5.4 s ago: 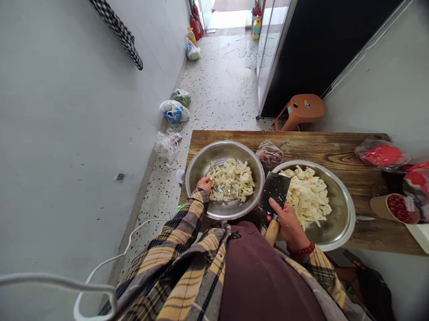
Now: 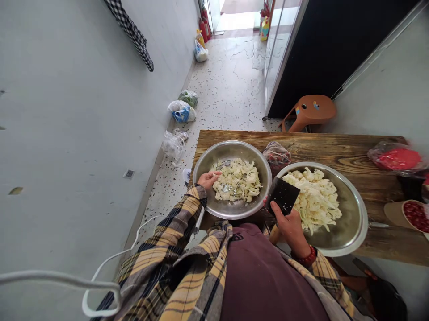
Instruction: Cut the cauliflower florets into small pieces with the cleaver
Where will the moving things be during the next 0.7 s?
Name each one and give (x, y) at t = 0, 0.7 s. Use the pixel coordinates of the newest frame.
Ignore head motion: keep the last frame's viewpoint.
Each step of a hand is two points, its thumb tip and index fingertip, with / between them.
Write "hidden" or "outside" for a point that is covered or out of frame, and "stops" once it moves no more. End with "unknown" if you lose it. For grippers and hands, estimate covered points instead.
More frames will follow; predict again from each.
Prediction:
left hand: (220, 177)/(221, 175) (238, 190)/(240, 185)

